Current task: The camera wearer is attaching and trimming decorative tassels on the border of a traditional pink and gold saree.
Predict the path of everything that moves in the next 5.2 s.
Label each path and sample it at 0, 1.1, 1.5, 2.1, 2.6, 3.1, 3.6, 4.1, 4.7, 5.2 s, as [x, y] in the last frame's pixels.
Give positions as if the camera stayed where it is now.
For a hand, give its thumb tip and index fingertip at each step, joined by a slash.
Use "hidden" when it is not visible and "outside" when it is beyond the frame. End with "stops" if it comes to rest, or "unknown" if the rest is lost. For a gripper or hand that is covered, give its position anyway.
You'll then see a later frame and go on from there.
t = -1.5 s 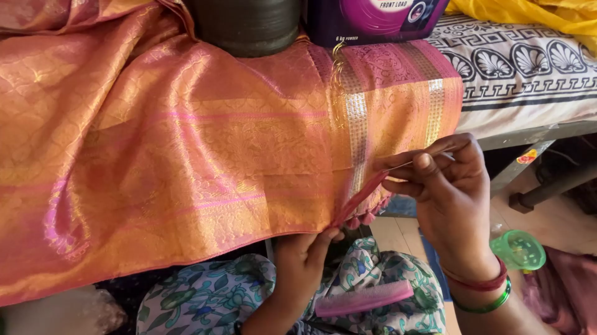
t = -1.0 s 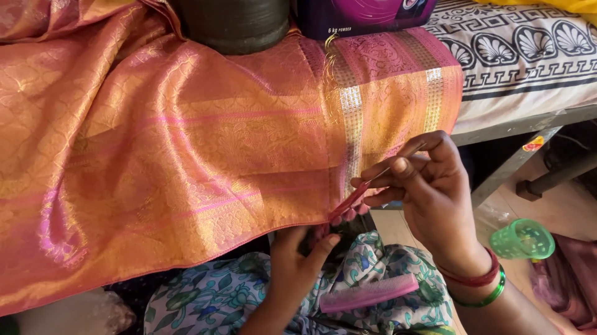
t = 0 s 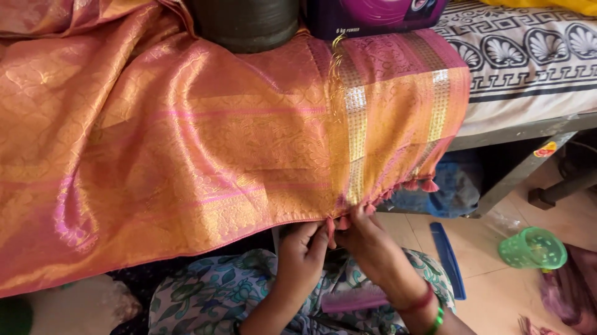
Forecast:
pink comb: [362, 299] [362, 287] [396, 240] [395, 252] [380, 258] [387, 230] [319, 328] [341, 314] stops
pink and gold saree: [229, 141] [233, 141] [221, 132] [214, 134] [210, 136] [213, 135] [215, 144] [212, 147] [222, 147] [216, 143]
pink thread bundle: [331, 233] [323, 219] [326, 220] [329, 222] [324, 230] [327, 236] [337, 236] [335, 236] [333, 236] [344, 237]
left hand: [329, 227]/[334, 230] [324, 199]/[335, 199] [333, 205]/[343, 213] [333, 206]/[341, 216] [333, 205]/[344, 216] [332, 201]/[342, 220] [332, 225]/[342, 226] [332, 238]/[330, 228] [337, 237]/[330, 227] [333, 219]/[341, 217]
right hand: [362, 209]/[343, 216] [367, 307]/[346, 289] [389, 240]/[356, 222] [380, 255]/[362, 243] [363, 251]/[344, 250] [368, 226]/[352, 221] [342, 317]/[342, 305] [332, 217]/[328, 217] [341, 215]/[334, 212] [352, 235]/[351, 233]

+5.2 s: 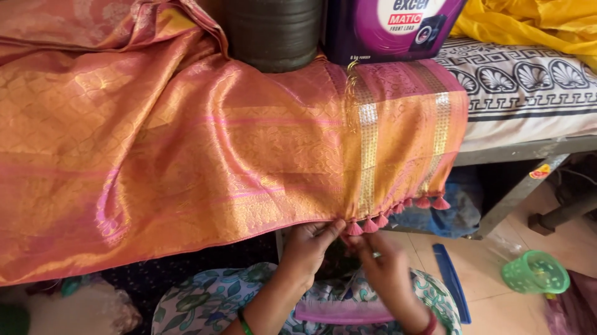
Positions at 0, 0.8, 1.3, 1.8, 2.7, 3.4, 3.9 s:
pink and gold saree: [233, 151] [240, 149] [249, 141] [244, 140] [249, 144] [252, 145] [255, 147]
pink thread bundle: [350, 241] [338, 232] [348, 230] [344, 232] [350, 238] [345, 244] [338, 242]
left hand: [340, 223]/[347, 222] [341, 215]/[348, 218] [335, 210]/[340, 213] [338, 212]/[347, 216] [349, 219]/[353, 229] [346, 216]/[354, 224] [344, 217]/[348, 223]
right hand: [357, 239]/[356, 238] [372, 174]/[369, 172] [382, 253]/[376, 251] [473, 226]/[468, 223] [350, 257]/[372, 240] [356, 265]/[374, 244] [362, 267]/[360, 257]

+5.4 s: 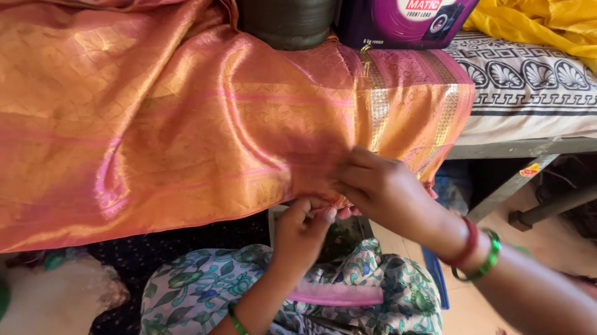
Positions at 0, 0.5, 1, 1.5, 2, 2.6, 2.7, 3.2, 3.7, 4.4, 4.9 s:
pink and gold saree: [238, 130] [241, 122] [243, 124] [248, 125] [245, 121] [250, 121] [249, 121] [248, 125] [253, 126] stops
pink thread bundle: hidden [320, 231] [325, 232] [329, 233] [333, 224] [337, 212] [338, 211] [335, 222] hidden hidden [352, 225]
left hand: [332, 211]/[332, 207] [329, 214]/[330, 212] [334, 215]/[334, 207] [333, 217]/[334, 211] [335, 213]/[337, 203] [340, 213]/[333, 212] [342, 218]/[331, 216] [334, 206]/[329, 199] [349, 217]/[346, 213] [338, 217]/[334, 217] [342, 223]/[342, 223]
right hand: [339, 195]/[333, 185] [364, 228]/[355, 222] [336, 197]/[328, 191] [372, 224]/[366, 216] [337, 199]/[329, 192] [351, 203]/[346, 204] [348, 201]/[344, 203] [345, 204]/[345, 205] [354, 207]/[357, 202] [358, 223]/[346, 201] [361, 212]/[359, 205]

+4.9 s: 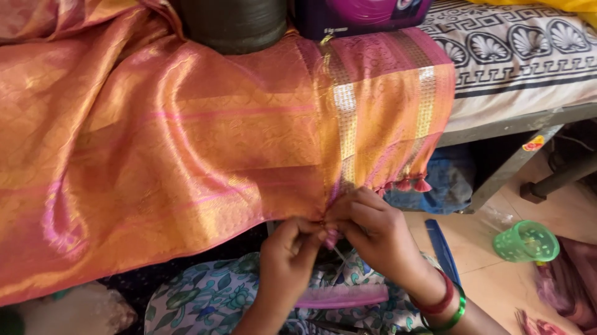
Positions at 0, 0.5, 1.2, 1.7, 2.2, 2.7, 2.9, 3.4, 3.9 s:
pink thread bundle: [330, 237] [323, 235] [314, 232] [317, 229] [322, 223] [320, 236] [318, 235] [321, 246] [323, 236]
short gold thread: hidden [320, 221] [316, 218] [317, 216] [327, 207] [316, 206] [311, 205] hidden hidden
left hand: [322, 235]/[322, 234] [331, 241]/[325, 233] [303, 225]/[300, 219] [305, 220]/[298, 216] [316, 210]/[311, 211] [316, 218]/[314, 218] [312, 216]/[312, 221] [323, 229]/[320, 228] [303, 213]/[305, 216]
right hand: [337, 223]/[332, 217] [332, 232]/[332, 228] [338, 223]/[336, 215] [345, 224]/[333, 213] [348, 227]/[332, 214] [332, 214]/[327, 192] [330, 223]/[317, 207] [336, 232]/[332, 218] [342, 220]/[344, 217]

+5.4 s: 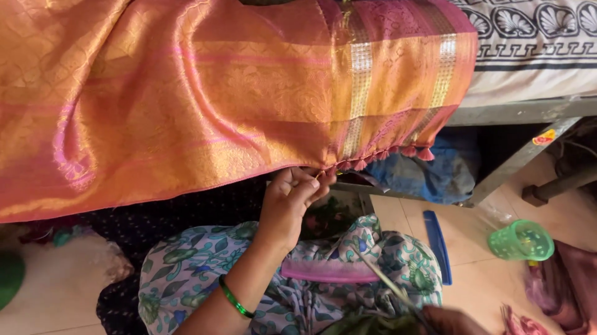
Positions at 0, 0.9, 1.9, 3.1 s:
black-handled scissors: [401, 294] [416, 227] [381, 194] hidden
pink thread bundle: [323, 189] [322, 181] [322, 191] [323, 212]
left hand: [313, 182]/[314, 183] [325, 167]/[328, 162] [320, 188]/[328, 188] [314, 197]/[324, 199]
right hand: [428, 327]/[427, 334] [435, 278]/[447, 265] [400, 240]/[418, 208] [338, 245]/[334, 217]

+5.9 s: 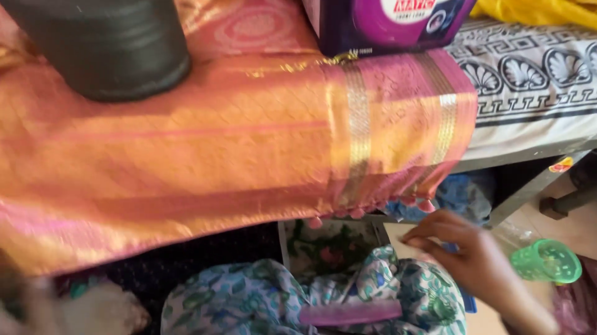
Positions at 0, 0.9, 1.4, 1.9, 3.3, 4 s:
pink and gold saree: hidden [242, 155] [271, 139] [270, 147] stops
pink thread bundle: hidden [489, 316] [380, 247] [429, 271] [363, 263] [363, 267]
metal needle: hidden hidden [414, 242] [450, 272] [384, 246] hidden
right hand: [420, 245]/[413, 237] [490, 289]/[487, 278] [423, 246]/[416, 240] [464, 280]/[463, 271] [392, 241]/[391, 239] [393, 251]/[387, 247]

